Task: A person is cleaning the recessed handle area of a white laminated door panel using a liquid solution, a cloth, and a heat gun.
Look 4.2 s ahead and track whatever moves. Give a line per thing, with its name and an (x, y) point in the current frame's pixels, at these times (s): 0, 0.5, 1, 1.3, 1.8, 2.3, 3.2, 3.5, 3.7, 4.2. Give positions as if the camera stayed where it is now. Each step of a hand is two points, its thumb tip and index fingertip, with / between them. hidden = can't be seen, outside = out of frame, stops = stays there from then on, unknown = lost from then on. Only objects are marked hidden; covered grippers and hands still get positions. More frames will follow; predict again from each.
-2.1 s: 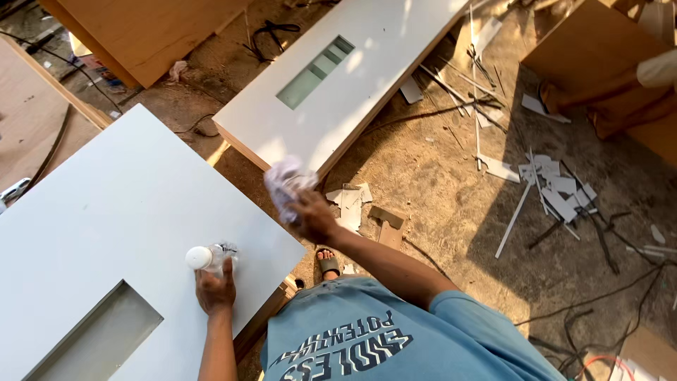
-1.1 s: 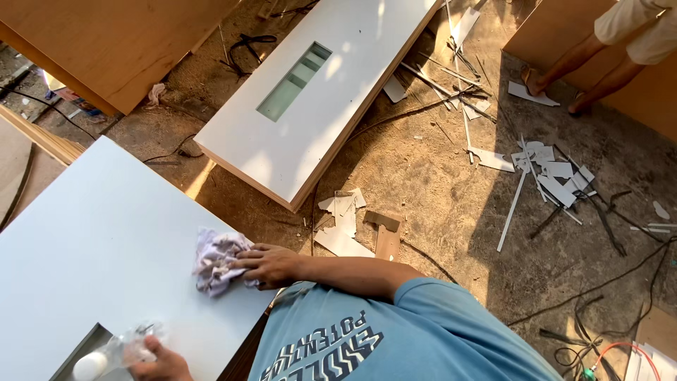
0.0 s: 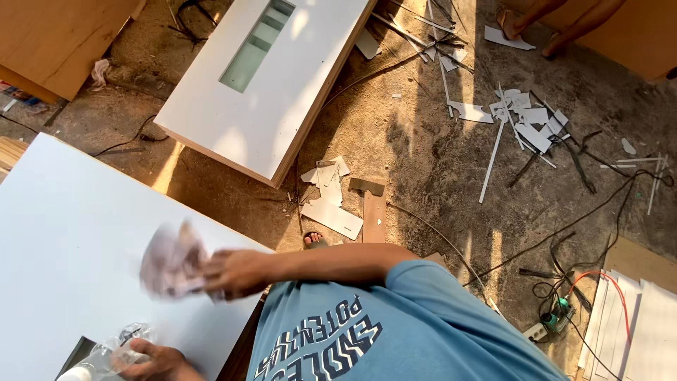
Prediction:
clear plastic bottle with white cap: (108, 359) (123, 341) (139, 335) (151, 329) (159, 336) (128, 343) (185, 316) (162, 337) (164, 328) outside
pale lilac cleaning cloth: (173, 261) (214, 174) (169, 190) (158, 209) (108, 154) (332, 254) (317, 253) (281, 257) (340, 253) (393, 327)
left hand: (133, 342)/(114, 358) (142, 329)/(126, 343) (155, 327)/(134, 342) (169, 322)/(140, 335) (169, 332)/(148, 332) (146, 336)/(128, 334) (208, 313)/(190, 305) (190, 330)/(167, 329) (194, 327)/(170, 323) outside
right hand: (223, 300)/(187, 295) (208, 192)/(200, 175) (198, 222)/(181, 210) (174, 250)/(155, 242) (128, 196)/(108, 178) (337, 243)/(343, 243) (267, 259)/(264, 252) (259, 282)/(250, 273) (317, 257)/(318, 261) (383, 308)/(379, 306)

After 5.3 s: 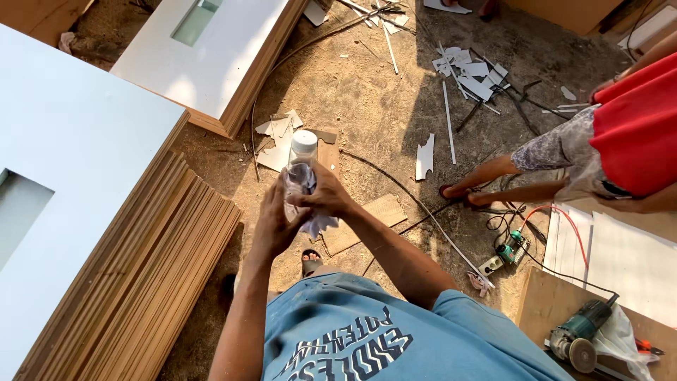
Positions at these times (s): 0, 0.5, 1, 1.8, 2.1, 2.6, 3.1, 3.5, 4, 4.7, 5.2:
clear plastic bottle with white cap: (301, 167) (235, 184) (71, 232) (17, 261) (15, 263) (10, 259) (25, 258) (27, 259) (39, 256) (45, 254) (39, 247)
pale lilac cleaning cloth: (315, 215) (266, 229) (120, 233) (142, 80) (133, 85) (140, 97) (152, 91) (138, 97) (146, 92) (56, 124) (66, 119)
left hand: (314, 211)/(283, 174) (254, 231)/(230, 182) (98, 251)/(71, 231) (43, 232)/(13, 254) (39, 234)/(17, 252) (30, 241)/(11, 247) (44, 250)/(24, 245) (47, 253)/(32, 246) (60, 249)/(43, 246) (65, 252)/(45, 255) (63, 246)/(38, 252)
right hand: (284, 206)/(291, 166) (225, 220)/(230, 183) (93, 237)/(93, 199) (124, 105)/(117, 99) (112, 136)/(110, 132) (105, 119)/(114, 127) (121, 107)/(131, 110) (109, 127)/(114, 131) (120, 116)/(126, 117) (35, 192)/(39, 193) (32, 179)/(42, 178)

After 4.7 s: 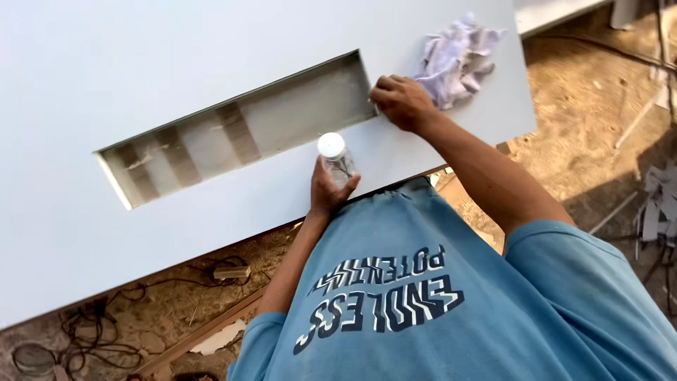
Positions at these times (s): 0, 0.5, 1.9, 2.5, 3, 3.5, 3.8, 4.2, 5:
clear plastic bottle with white cap: (336, 159) (339, 150) (275, 184) (216, 211) (142, 210) (71, 235) (69, 245) (67, 235) (98, 218)
pale lilac cleaning cloth: (457, 62) (461, 58) (426, 46) (424, 49) (387, 113) (347, 121) (237, 132) (234, 126) (236, 140)
left hand: (356, 176)/(332, 156) (359, 171)/(332, 151) (299, 181)/(268, 171) (243, 200)/(203, 195) (171, 189)/(133, 196) (105, 209)/(66, 228) (98, 215)/(73, 245) (96, 208)/(62, 231) (114, 209)/(96, 201)
right hand: (372, 98)/(372, 100) (374, 78)/(379, 81) (376, 108)/(377, 112) (375, 109)/(376, 110) (321, 148)/(320, 144) (288, 160)/(283, 158) (183, 192)/(189, 194) (210, 185)/(211, 182) (194, 195)/(195, 193)

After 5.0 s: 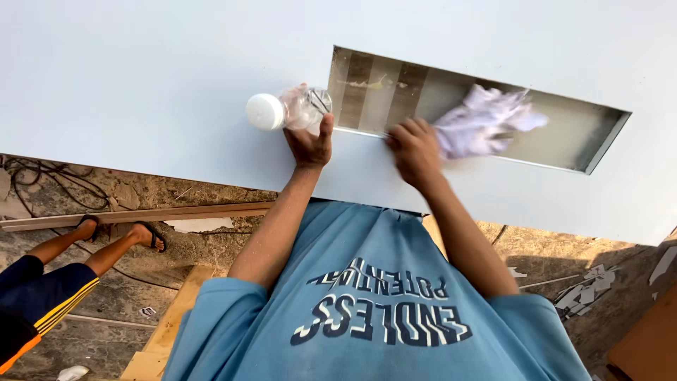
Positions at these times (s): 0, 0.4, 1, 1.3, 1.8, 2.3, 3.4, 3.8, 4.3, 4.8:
clear plastic bottle with white cap: (290, 109) (327, 142) (341, 171) (342, 163) (246, 105) (253, 119) stops
pale lilac cleaning cloth: (484, 122) (499, 136) (382, 168) (379, 164) (519, 126) (466, 97) (461, 101) (464, 107) (466, 104) (455, 109)
left hand: (333, 119)/(301, 91) (316, 169)/(300, 123) (315, 198)/(321, 155) (315, 186)/(326, 146) (277, 137)/(244, 98) (283, 126)/(241, 96) (185, 142)/(165, 114) (187, 148)/(167, 117) (181, 144)/(165, 116) (185, 149)/(170, 116)
right hand: (385, 137)/(389, 136) (445, 139)/(446, 132) (403, 145)/(396, 142) (400, 132)/(394, 130) (482, 94)/(477, 93) (386, 89)/(382, 96) (376, 91)/(379, 95) (384, 77)/(387, 87) (384, 70)/(388, 79) (371, 81)/(373, 86)

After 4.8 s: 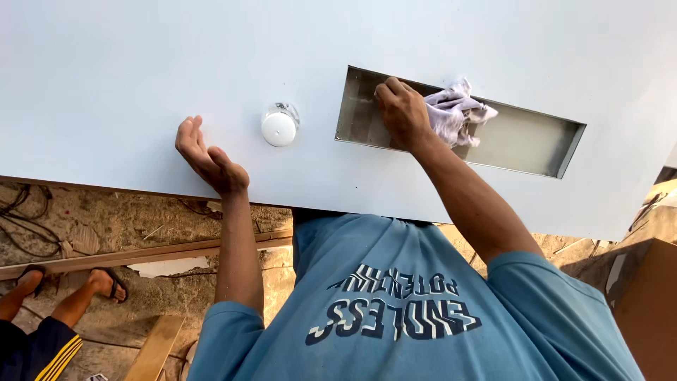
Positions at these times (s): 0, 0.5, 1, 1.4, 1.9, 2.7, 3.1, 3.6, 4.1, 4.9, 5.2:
pale lilac cleaning cloth: (457, 114) (455, 113) (457, 114) (453, 107) (443, 108) (441, 107) (439, 109) (443, 106) (448, 102) (435, 104) (437, 106)
left hand: (212, 151)/(189, 122) (212, 153)/(191, 120) (212, 159)/(190, 126) (219, 150)/(196, 118) (208, 152)/(190, 118) (202, 150)/(189, 123) (203, 154)/(193, 125) (211, 148)/(201, 120) (208, 153)/(201, 124) (216, 142)/(210, 115) (223, 142)/(216, 114)
right hand: (379, 93)/(381, 97) (375, 103)/(378, 108) (378, 100)/(382, 104) (370, 106)/(374, 111) (363, 104)/(369, 108) (366, 87)/(373, 97) (372, 102)/(368, 109) (378, 95)/(374, 103) (381, 87)/(378, 91) (362, 73)/(367, 84) (369, 83)/(369, 91)

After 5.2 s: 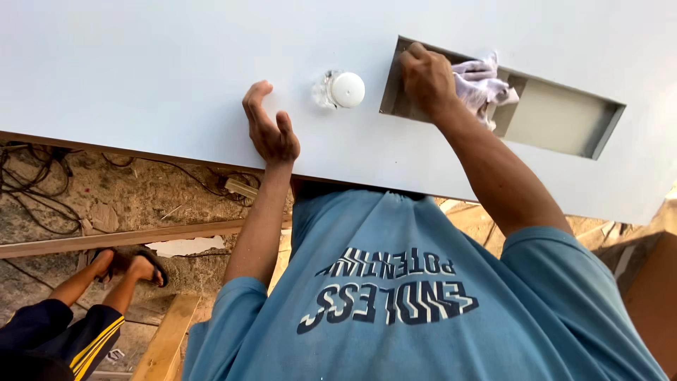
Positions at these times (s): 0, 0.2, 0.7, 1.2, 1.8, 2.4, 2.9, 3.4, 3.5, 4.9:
pale lilac cleaning cloth: (481, 89) (479, 91) (473, 93) (483, 95) (484, 90) (477, 88) (479, 86) (475, 87) (483, 89) (518, 109)
left hand: (278, 114)/(268, 86) (279, 117)/(269, 88) (280, 123)/(267, 91) (289, 120)/(278, 94) (284, 116)/(276, 89) (279, 116)/(272, 87) (276, 116)/(269, 86) (280, 116)/(274, 86) (288, 114)/(281, 86) (307, 113)/(302, 92)
right hand: (411, 63)/(411, 71) (404, 69)/(410, 77) (398, 74)/(397, 69) (412, 76)/(408, 82) (415, 60)/(409, 64) (410, 55)/(405, 57) (407, 49)/(406, 61) (396, 69)/(400, 71) (408, 51)/(409, 57) (460, 78)/(456, 82)

